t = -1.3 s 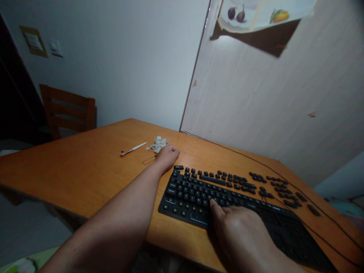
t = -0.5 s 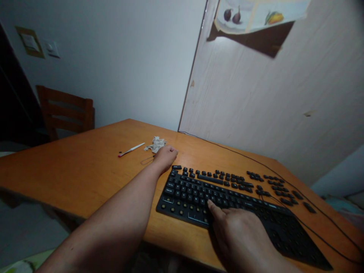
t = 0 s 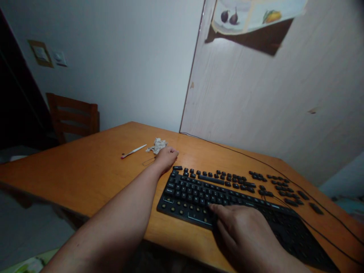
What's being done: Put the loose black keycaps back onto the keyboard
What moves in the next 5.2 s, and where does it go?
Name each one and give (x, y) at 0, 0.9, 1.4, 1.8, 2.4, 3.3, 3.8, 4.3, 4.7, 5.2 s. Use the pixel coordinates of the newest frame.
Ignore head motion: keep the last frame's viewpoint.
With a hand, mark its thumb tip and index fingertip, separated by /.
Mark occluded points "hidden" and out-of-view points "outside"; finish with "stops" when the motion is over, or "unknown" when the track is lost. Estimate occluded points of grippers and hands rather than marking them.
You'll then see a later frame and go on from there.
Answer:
black keycap: hidden hidden hidden hidden hidden hidden hidden (218, 170) (220, 184) (216, 203)
right hand: (224, 218)/(211, 211) (223, 212)/(213, 219) (224, 211)/(209, 212) (225, 210)/(211, 212) (243, 173)/(233, 168) (222, 171)/(222, 168) (220, 173)/(218, 171) (221, 173)/(220, 173) (225, 188)/(223, 188) (222, 208)/(220, 209)

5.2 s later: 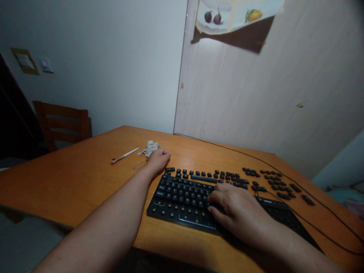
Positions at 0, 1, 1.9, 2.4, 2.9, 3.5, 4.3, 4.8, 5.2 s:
right hand: (214, 207)/(212, 209) (214, 209)/(213, 217) (224, 222)/(213, 211) (222, 224)/(210, 215) (220, 224)/(209, 215) (225, 173)/(222, 172) (220, 173)/(216, 171) stops

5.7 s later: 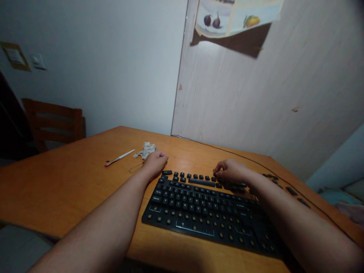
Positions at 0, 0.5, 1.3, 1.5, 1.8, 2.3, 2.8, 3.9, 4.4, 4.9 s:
black keycap: (215, 174) (215, 174) (214, 210) (212, 211) (211, 210) (212, 210) (212, 209) hidden hidden hidden
right hand: (218, 175)/(216, 174) (218, 176)/(216, 175) (221, 216)/(215, 215) (220, 217)/(215, 218) (219, 215)/(215, 218) (220, 215)/(219, 224) (228, 233)/(213, 209) (228, 232)/(215, 217) (229, 231)/(215, 219) (233, 223)/(218, 213)

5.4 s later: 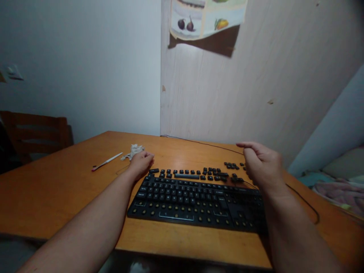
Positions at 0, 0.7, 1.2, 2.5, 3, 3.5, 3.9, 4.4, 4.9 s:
left hand: (155, 157)/(152, 160) (154, 154)/(150, 157) (153, 155)/(149, 158) (140, 168)/(137, 167) (130, 149)/(130, 150) (157, 145)/(158, 147) (187, 145)/(184, 147) (198, 163)/(199, 162) (203, 168)/(203, 168)
right hand: (247, 150)/(238, 146) (270, 150)/(265, 146) (264, 152)/(262, 149) unknown

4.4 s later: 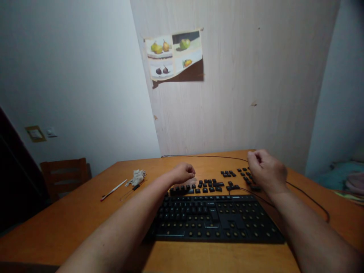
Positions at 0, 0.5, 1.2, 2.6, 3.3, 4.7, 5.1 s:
left hand: (192, 177)/(194, 177) (199, 182)/(200, 182) (201, 183)/(202, 183) (196, 180)/(196, 182) (195, 179)/(196, 181) (196, 181)/(197, 171) (192, 186)/(193, 172)

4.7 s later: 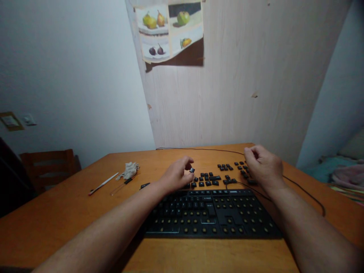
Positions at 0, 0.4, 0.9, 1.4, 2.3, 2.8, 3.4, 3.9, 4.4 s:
black keycap: (192, 170) (188, 174) (189, 190) (187, 208) (186, 212) (188, 210) hidden hidden hidden
left hand: (192, 175)/(193, 165) (187, 180)/(189, 166) (189, 195)/(190, 190) (189, 216)/(188, 210) (188, 220)/(184, 214) (187, 219)/(187, 214) stops
right hand: (246, 150)/(248, 157) (246, 151)/(248, 157) (245, 152)/(247, 158) (244, 153)/(246, 158) (245, 153)/(246, 158) (244, 153)/(246, 158) (244, 153)/(246, 159) (244, 153)/(246, 159) (236, 156)/(237, 161)

